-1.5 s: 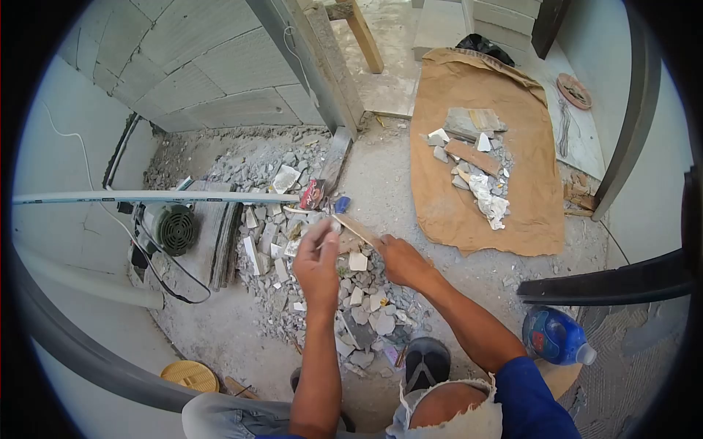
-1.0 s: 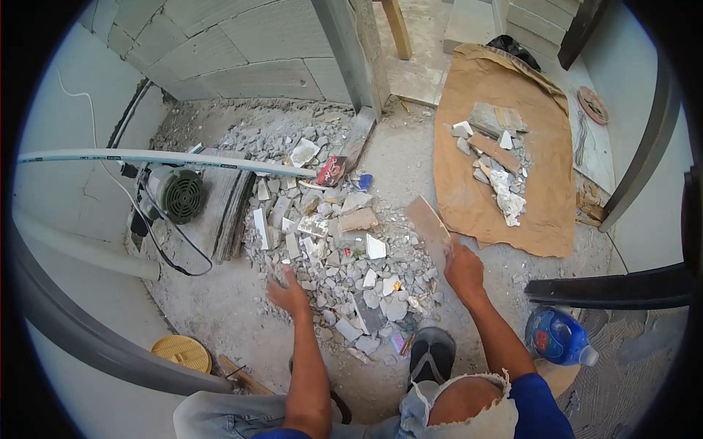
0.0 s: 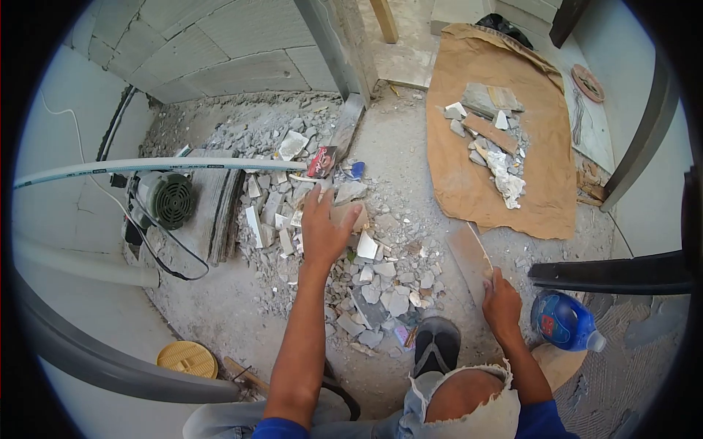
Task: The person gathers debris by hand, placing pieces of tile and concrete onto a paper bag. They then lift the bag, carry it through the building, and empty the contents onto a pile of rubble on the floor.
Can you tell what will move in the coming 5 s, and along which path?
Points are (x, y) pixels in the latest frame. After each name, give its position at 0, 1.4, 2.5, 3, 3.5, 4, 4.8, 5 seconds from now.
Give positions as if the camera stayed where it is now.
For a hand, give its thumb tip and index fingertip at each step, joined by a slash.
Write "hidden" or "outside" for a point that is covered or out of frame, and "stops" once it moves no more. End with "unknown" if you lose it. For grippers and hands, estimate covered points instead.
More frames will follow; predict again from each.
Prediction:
long tan tile strip: (471, 263) (531, 199) (444, 285) (402, 261) (404, 275) (439, 221) (517, 256) (492, 290)
broken tan tile piece: (349, 215) (487, 136) (490, 152) stops
scoop of concrete rubble: (390, 288) (533, 157) hidden hidden hidden hidden hidden hidden
scoop of concrete rubble: hidden hidden (387, 293) (378, 280) (377, 279) (427, 239) hidden hidden
left hand: (354, 209)/(330, 190) (510, 137)/(484, 119) (373, 306)/(332, 306) (367, 288)/(328, 289) (365, 288)/(335, 287) (411, 237)/(388, 227) (269, 266)/(262, 269) (270, 306)/(267, 311)
right hand: (484, 283)/(493, 269) (538, 185)/(542, 176) (461, 302)/(467, 285) (418, 280)/(421, 263) (408, 283)/(410, 269) (461, 263)/(457, 237) (526, 279)/(538, 258) (497, 309)/(507, 291)

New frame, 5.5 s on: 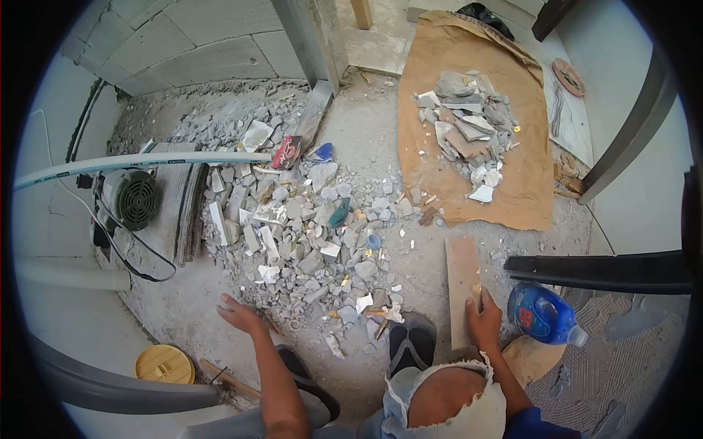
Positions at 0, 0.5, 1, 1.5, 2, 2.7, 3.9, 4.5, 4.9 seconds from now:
long tan tile strip: (464, 290) (446, 287) (457, 256) (383, 198) (420, 236) (391, 231) (381, 226) (361, 273) (439, 221)
scoop of concrete rubble: hidden hidden hidden (319, 259) (319, 259) (319, 259) (319, 259) (320, 256) (367, 228)
blue bottle cap: (373, 241) (373, 241) (373, 241) (373, 241) (373, 241) (373, 241) (373, 241) (348, 307) (412, 295)
left hand: (222, 296)/(219, 305) (242, 280)/(235, 279) (241, 281)/(236, 278) (245, 284)/(237, 280) (245, 285)/(234, 285) (253, 276)/(238, 275) (248, 270)/(239, 266) (286, 264)/(277, 255) (317, 229)/(322, 218)
right hand: (469, 300)/(478, 284) (456, 293)/(467, 284) (465, 284)/(470, 272) (399, 231)/(400, 221) (437, 251)/(443, 239) (415, 251)/(418, 224) (389, 257)/(406, 235) (366, 288)/(363, 262) (407, 272)/(409, 245)

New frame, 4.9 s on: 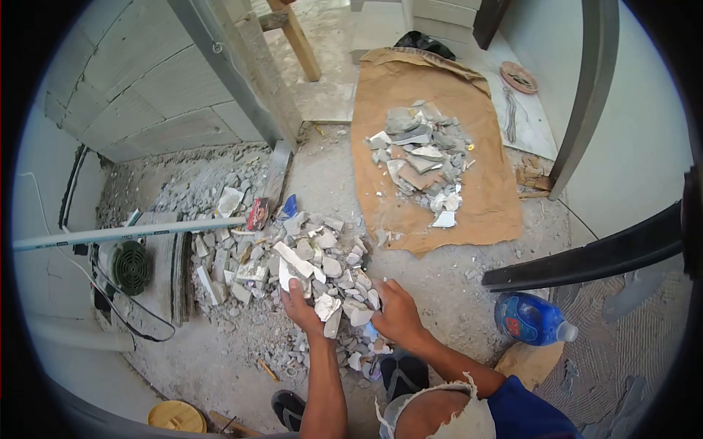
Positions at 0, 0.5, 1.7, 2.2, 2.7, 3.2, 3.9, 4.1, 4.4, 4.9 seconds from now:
long tan tile strip: (399, 256) (477, 166) (348, 258) (342, 252) (349, 414) (339, 391) (356, 371) (369, 365) (335, 327) (406, 269)
scoop of concrete rubble: (330, 274) (441, 133) hidden hidden hidden hidden hidden hidden hidden hidden
blue bottle cap: (371, 328) (461, 162) (477, 169) stops
left hand: (289, 281)/(293, 270) (419, 111)/(425, 119) (312, 339)/(312, 332) (352, 384)/(309, 373) (272, 360)/(226, 346) (241, 364)/(225, 367) (228, 331)/(215, 335) (224, 327)/(214, 331) (219, 340)/(212, 344) (243, 355)/(235, 358)
right hand: (378, 307)/(374, 283) (477, 147)/(481, 140) (371, 286)/(375, 268) (362, 274)/(365, 255) (356, 387)/(354, 385) (356, 361)/(353, 361) (380, 345)/(371, 340) (390, 337)/(385, 335) (363, 298)/(361, 299) (423, 293)/(432, 280)

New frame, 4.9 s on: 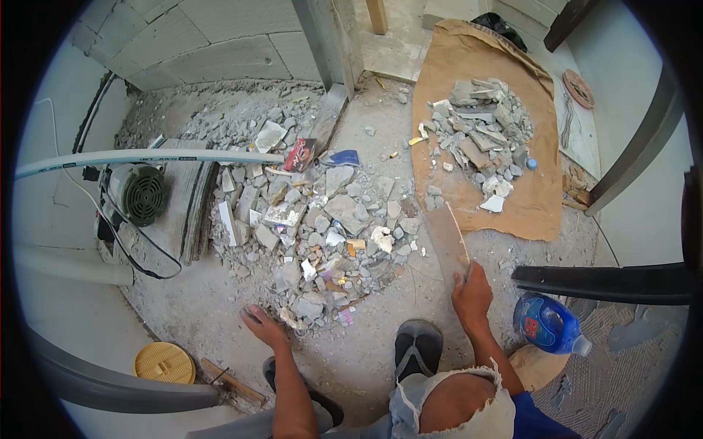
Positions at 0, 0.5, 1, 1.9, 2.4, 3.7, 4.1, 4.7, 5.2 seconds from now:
long tan tile strip: (448, 245) (423, 221) (391, 198) (344, 276) (422, 253) (444, 279) (459, 240) (421, 266) (414, 262)
scoop of concrete rubble: (341, 252) (341, 252) (341, 252) (306, 267) (378, 216) (479, 159) hidden hidden hidden
left hand: (253, 306)/(242, 307) (273, 298)/(257, 294) (279, 296)/(258, 293) (280, 287)/(277, 274) (345, 215)/(347, 197) (374, 288)/(368, 273) (378, 290)/(373, 276) (367, 284)/(363, 270) (365, 281)/(361, 267)
right hand: (460, 273)/(471, 262) (437, 249)/(449, 237) (406, 226)/(416, 213) (342, 286)/(348, 276) (419, 239)/(422, 236) (456, 307)/(463, 295) (471, 273)/(477, 261) (445, 298)/(449, 284) (440, 294)/(445, 283)

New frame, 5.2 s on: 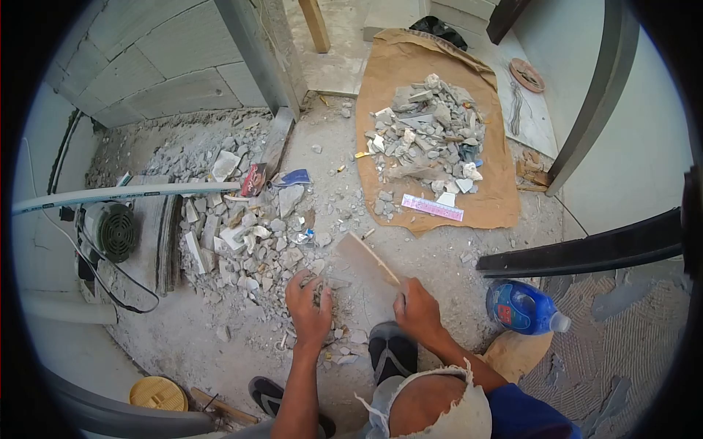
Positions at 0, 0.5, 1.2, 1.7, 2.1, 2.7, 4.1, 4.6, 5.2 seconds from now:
long tan tile strip: (370, 267) (379, 207) (329, 201) (327, 125) (340, 105) (326, 98) (326, 107) (337, 109) (324, 109)
left hand: (325, 291)/(319, 278) (321, 295)/(315, 284) (314, 298)/(305, 288) (290, 307)/(281, 297) (281, 310)/(271, 302) (273, 313)/(263, 305) (265, 317)/(253, 311) stops
right hand: (400, 294)/(404, 283) (398, 242)/(402, 230) (354, 225)/(355, 212) (342, 144)/(344, 143) (334, 117)/(336, 116) (323, 116)/(324, 113) (339, 132)/(339, 129) (343, 137)/(344, 131) (333, 140)/(334, 133)

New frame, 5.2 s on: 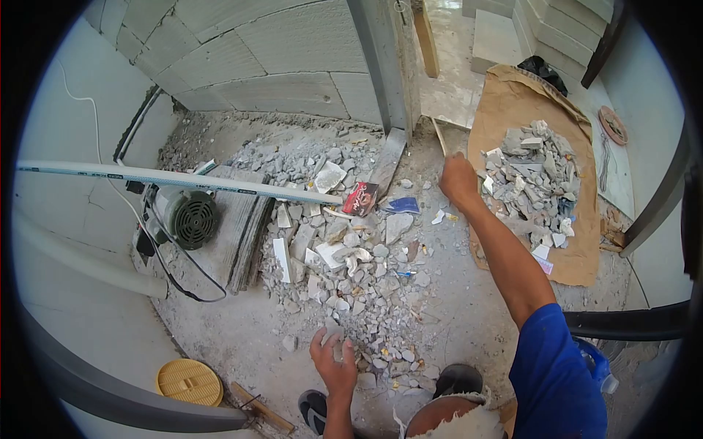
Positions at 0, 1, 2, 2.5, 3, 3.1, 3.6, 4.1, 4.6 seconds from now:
long tan tile strip: (443, 140) (414, 195) (433, 255) (415, 286) (413, 320) (409, 326) (423, 320) (572, 250) (589, 236)
scoop of concrete rubble: hidden (379, 309) (379, 309) (377, 317) (380, 320) (379, 324) (393, 309) (561, 185) (544, 199)
blue plastic package: (403, 205) (406, 213) (400, 244) (396, 258) (390, 276) (387, 277) (410, 268) stops
left hand: (348, 344)/(338, 336) (407, 380)/(388, 360) (346, 364)/(318, 364) (350, 329)/(317, 327) (356, 318)/(333, 312) (354, 320)/(334, 315) (353, 307)/(350, 292) (546, 150)/(542, 153) (456, 364)/(465, 345)
right hand: (448, 174)/(449, 166) (435, 228)/(427, 210) (449, 271)/(457, 255) (418, 290)/(424, 278) (411, 326)/(416, 317) (406, 335)/(412, 326) (419, 327)/(426, 314) (580, 221)/(579, 217) (597, 259)/(603, 248)

